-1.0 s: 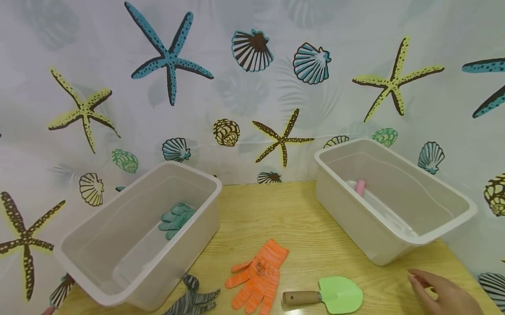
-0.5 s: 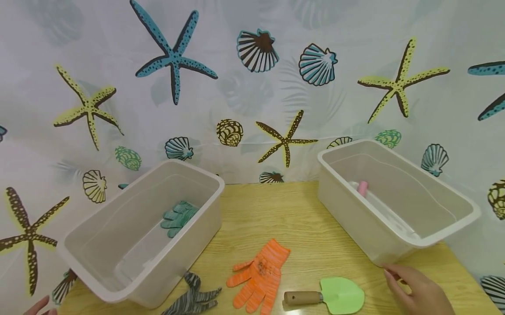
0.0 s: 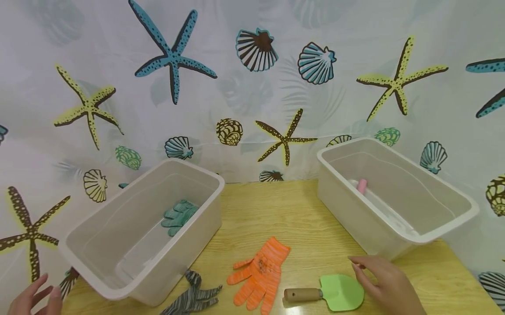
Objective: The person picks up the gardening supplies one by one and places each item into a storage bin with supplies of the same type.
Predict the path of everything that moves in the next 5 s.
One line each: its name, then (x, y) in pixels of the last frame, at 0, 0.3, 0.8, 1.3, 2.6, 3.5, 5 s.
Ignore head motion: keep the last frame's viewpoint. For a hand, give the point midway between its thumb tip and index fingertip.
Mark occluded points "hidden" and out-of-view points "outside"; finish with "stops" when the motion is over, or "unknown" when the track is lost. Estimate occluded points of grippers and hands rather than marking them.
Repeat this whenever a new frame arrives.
beige plastic storage bin: (145, 231) (145, 231) (145, 231) (145, 231) (145, 231) (150, 225) (166, 222)
left hand: (59, 278) (64, 270) (70, 256) (73, 242) (80, 229) (85, 225) (107, 205)
right hand: (348, 260) (332, 257) (317, 251) (296, 232) (238, 200) (221, 195) (232, 209)

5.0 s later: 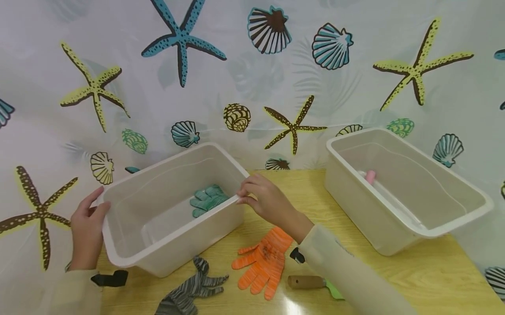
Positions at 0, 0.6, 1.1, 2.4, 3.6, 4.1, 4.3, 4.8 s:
beige plastic storage bin: (174, 210) (181, 211) (184, 213) (192, 212) (199, 219) stops
left hand: (114, 192) (125, 187) (130, 184) (149, 174) (157, 176) stops
right hand: (241, 199) (245, 209) (246, 216) (249, 233) (253, 250) stops

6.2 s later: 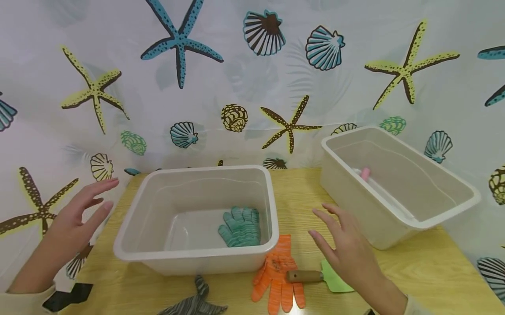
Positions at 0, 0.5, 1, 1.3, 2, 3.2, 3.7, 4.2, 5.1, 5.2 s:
beige plastic storage bin: (395, 186) (395, 186) (395, 186) (395, 186) (395, 186) (393, 185) (394, 185) (389, 187) (379, 193) (377, 194)
left hand: (125, 192) (181, 208) (251, 237) (312, 281) (364, 257) (376, 206) (375, 206) (377, 216) (391, 224) (392, 225)
right hand: (311, 219) (364, 203) (410, 191) (422, 188) (430, 181) (435, 176) (436, 171) (430, 172) unknown

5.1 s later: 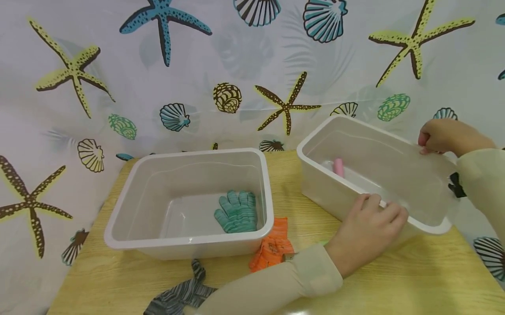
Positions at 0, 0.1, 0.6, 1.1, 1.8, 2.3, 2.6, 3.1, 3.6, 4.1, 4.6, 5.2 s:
beige plastic storage bin: (379, 179) (377, 179) (371, 181) (366, 182) (359, 183) (357, 186) (356, 187) (357, 189) (355, 193) (353, 195) stops
left hand: (391, 211) (391, 212) (394, 216) (396, 217) (393, 218) (392, 219) (395, 221) (401, 224) (403, 225) (406, 225) (405, 221) (405, 221)

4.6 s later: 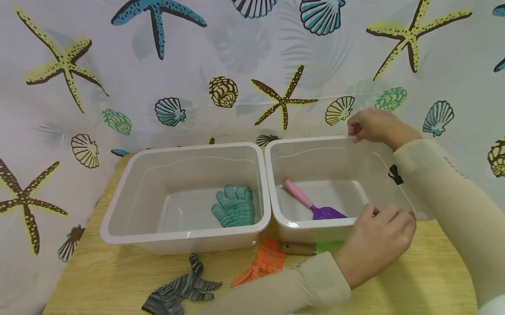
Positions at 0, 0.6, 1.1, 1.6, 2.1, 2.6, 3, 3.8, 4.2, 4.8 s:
left hand: (400, 214) (400, 215) (399, 215) (398, 216) (395, 215) (390, 222) (357, 222) (203, 186) (136, 176) (124, 180)
right hand: (349, 141) (348, 141) (349, 141) (347, 142) (346, 141) (345, 141) (347, 136) (319, 196) (292, 237) (262, 274)

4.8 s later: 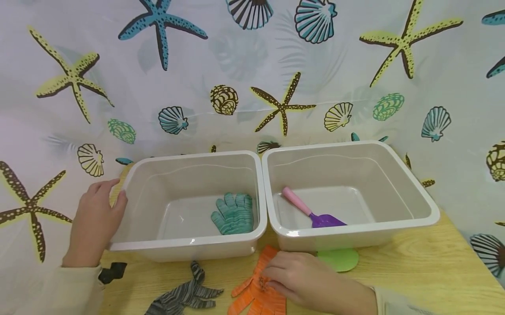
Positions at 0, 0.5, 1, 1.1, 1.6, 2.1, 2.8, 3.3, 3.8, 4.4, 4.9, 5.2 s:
orange gardening glove: (260, 288) (260, 288) (258, 284) (257, 284) (250, 283) (252, 284) (250, 289) (252, 283) (257, 275) (253, 262) (241, 232) (231, 203)
right hand: (265, 275) (261, 267) (262, 254) (262, 252) (259, 257) (261, 261) (265, 269) (269, 268) (277, 269) (287, 258) (291, 227) (281, 200)

